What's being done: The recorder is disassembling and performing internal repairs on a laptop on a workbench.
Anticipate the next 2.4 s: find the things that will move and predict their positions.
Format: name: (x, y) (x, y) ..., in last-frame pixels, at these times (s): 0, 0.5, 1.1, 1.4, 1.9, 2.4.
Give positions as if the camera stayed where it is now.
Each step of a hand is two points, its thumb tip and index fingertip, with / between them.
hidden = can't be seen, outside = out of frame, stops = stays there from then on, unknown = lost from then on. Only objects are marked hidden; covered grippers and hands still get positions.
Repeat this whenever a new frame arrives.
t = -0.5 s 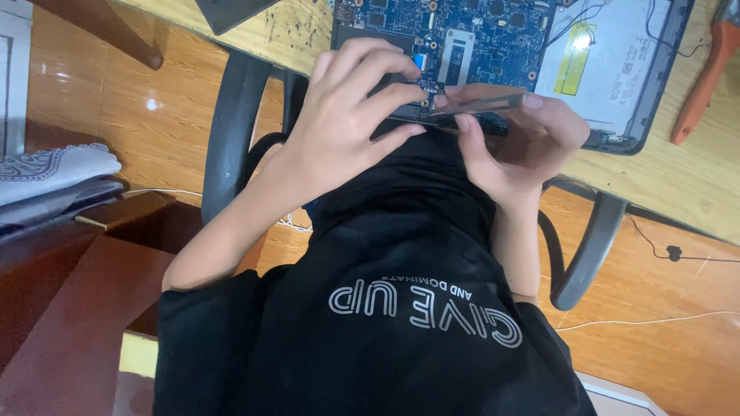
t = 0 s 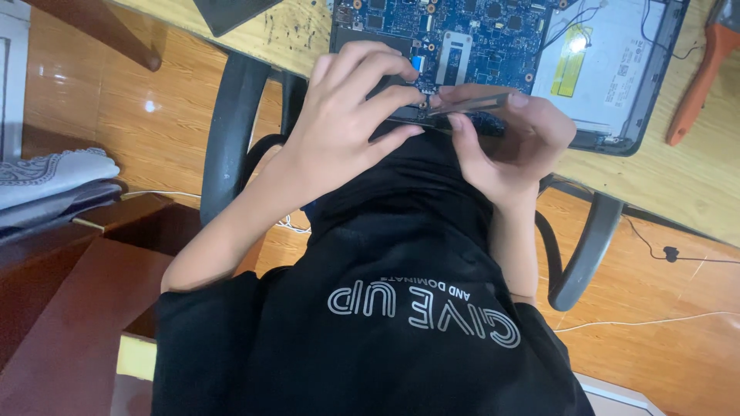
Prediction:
silver precision screwdriver: (472, 105) (470, 99) (475, 97) (480, 91) stops
right hand: (453, 116)/(515, 97) (445, 114)/(505, 91) (455, 106)/(533, 78) (460, 99)/(543, 61) stops

